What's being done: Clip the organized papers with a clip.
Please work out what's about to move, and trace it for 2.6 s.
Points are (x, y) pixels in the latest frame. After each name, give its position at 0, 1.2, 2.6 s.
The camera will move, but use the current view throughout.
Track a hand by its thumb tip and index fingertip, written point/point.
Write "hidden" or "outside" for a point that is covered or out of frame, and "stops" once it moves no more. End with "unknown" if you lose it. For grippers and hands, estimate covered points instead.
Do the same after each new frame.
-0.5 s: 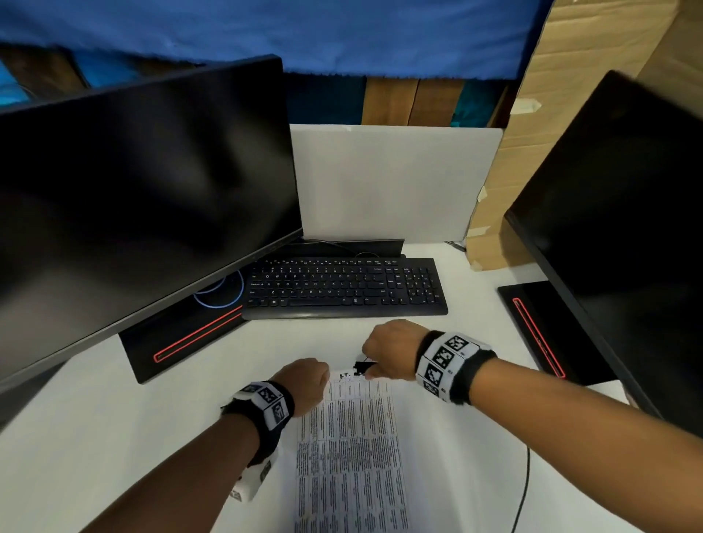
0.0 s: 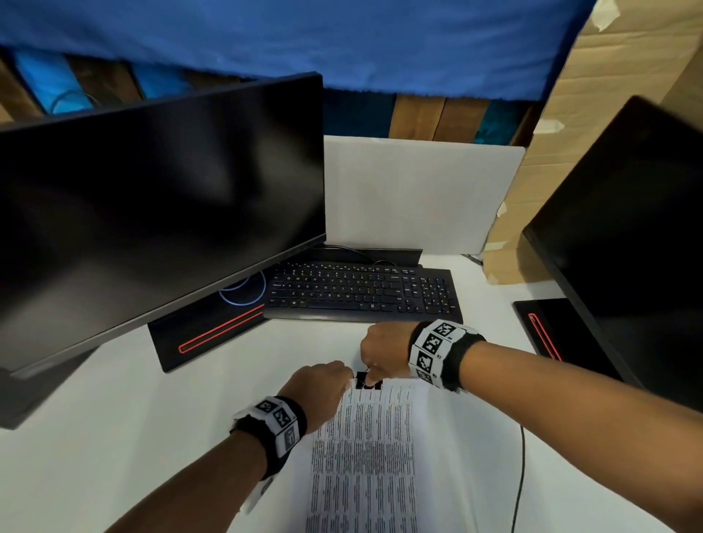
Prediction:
black binder clip: (366, 380) (366, 376) (422, 326)
stack of printed papers: (365, 457) (363, 455) (422, 394)
left hand: (344, 377)/(344, 382) (344, 370)/(346, 377) (381, 408)/(373, 404)
right hand: (365, 378)/(388, 366) (371, 398)/(364, 380) (476, 400)/(477, 389)

